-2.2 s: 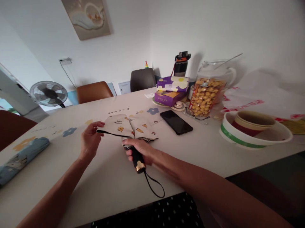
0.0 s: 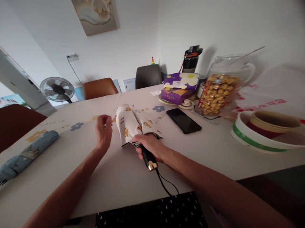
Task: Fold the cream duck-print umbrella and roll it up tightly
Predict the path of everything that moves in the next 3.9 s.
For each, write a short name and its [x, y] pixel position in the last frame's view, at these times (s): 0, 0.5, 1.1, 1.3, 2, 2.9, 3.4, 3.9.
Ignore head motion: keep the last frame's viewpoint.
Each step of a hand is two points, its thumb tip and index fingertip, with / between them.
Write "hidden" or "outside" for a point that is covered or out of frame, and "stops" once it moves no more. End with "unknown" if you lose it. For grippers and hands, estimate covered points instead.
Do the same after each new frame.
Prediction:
right hand: [132, 140]/[135, 141] [131, 143]/[135, 144] [126, 143]/[130, 144] [126, 143]/[130, 143] [128, 140]/[131, 144] [127, 140]/[131, 142] [127, 140]/[131, 144] [128, 135]/[132, 140]

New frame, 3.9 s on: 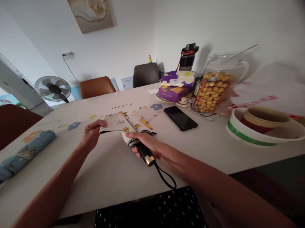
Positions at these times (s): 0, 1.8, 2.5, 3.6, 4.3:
cream duck-print umbrella: [132, 133] [132, 130] [135, 125] [136, 129] [136, 131]
left hand: [105, 127]/[104, 128] [130, 121]/[130, 128] [135, 117]/[143, 123] [121, 114]/[118, 111] [154, 120]/[159, 121]
right hand: [126, 133]/[130, 138] [129, 139]/[132, 140] [131, 134]/[133, 136] [131, 133]/[132, 136] [129, 137]/[131, 139]

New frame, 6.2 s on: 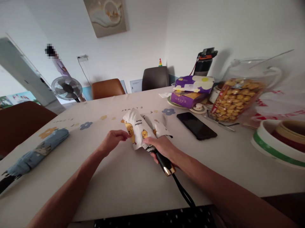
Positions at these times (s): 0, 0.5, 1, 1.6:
left hand: [126, 136]/[129, 137] [123, 120]/[123, 124] [126, 121]/[123, 118] [144, 119]/[144, 124]
right hand: [144, 141]/[149, 147] [141, 145]/[146, 151] [145, 138]/[148, 144] [143, 140]/[145, 142]

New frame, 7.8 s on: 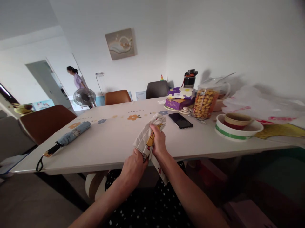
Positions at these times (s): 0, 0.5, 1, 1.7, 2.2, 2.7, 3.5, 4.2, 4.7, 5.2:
cream duck-print umbrella: [147, 140] [147, 145] [145, 148] [143, 152] [141, 152] [141, 152] [133, 146] [133, 146] [133, 145] [136, 146]
left hand: [145, 159]/[140, 153] [145, 151]/[149, 160] [134, 149]/[146, 157] [141, 157]/[147, 164] [137, 154]/[146, 164] [137, 155]/[145, 167] [131, 153]/[138, 159] [130, 154]/[136, 162] [129, 156]/[136, 161] [135, 154]/[143, 160]
right hand: [151, 125]/[151, 127] [154, 125]/[153, 130] [152, 127]/[150, 132] [149, 131]/[146, 134] [146, 132]/[142, 136] [146, 132]/[143, 136] [147, 142]/[142, 144] [145, 146]/[144, 147] [145, 143]/[146, 139] unknown

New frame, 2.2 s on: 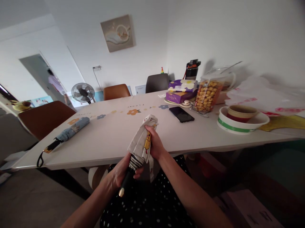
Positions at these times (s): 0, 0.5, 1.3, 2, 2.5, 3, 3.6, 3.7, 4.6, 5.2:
cream duck-print umbrella: [141, 147] [141, 147] [132, 141] [132, 141] [132, 140] [135, 141] [147, 141] [147, 141] [152, 142] [150, 143]
left hand: [137, 148]/[146, 159] [137, 150]/[145, 161] [131, 148]/[138, 154] [130, 149]/[136, 157] [129, 151]/[136, 156] [134, 149]/[143, 155] [145, 157]/[145, 151] [146, 158]/[144, 149] [148, 155]/[149, 152] [151, 164]/[149, 157]
right hand: [145, 126]/[142, 130] [145, 126]/[142, 130] [146, 137]/[142, 138] [144, 141]/[144, 141] [145, 137]/[146, 134] unknown

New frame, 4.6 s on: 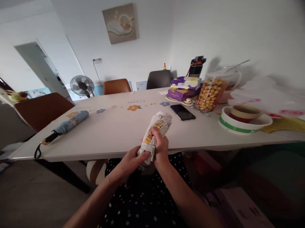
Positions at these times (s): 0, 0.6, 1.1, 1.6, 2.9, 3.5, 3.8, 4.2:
cream duck-print umbrella: [152, 139] [150, 139] [154, 139] [151, 135] [149, 127] [130, 129] stops
left hand: [149, 151]/[149, 148] [151, 160]/[149, 153] [148, 159]/[142, 153] [151, 151]/[146, 143] [150, 143]/[143, 128] [129, 135]/[137, 135] stops
right hand: [154, 127]/[151, 133] [155, 127]/[152, 132] [164, 129]/[154, 133] [164, 120]/[153, 127] [160, 106]/[159, 109] [147, 103]/[145, 104] [140, 106]/[138, 106] [141, 106]/[141, 108]

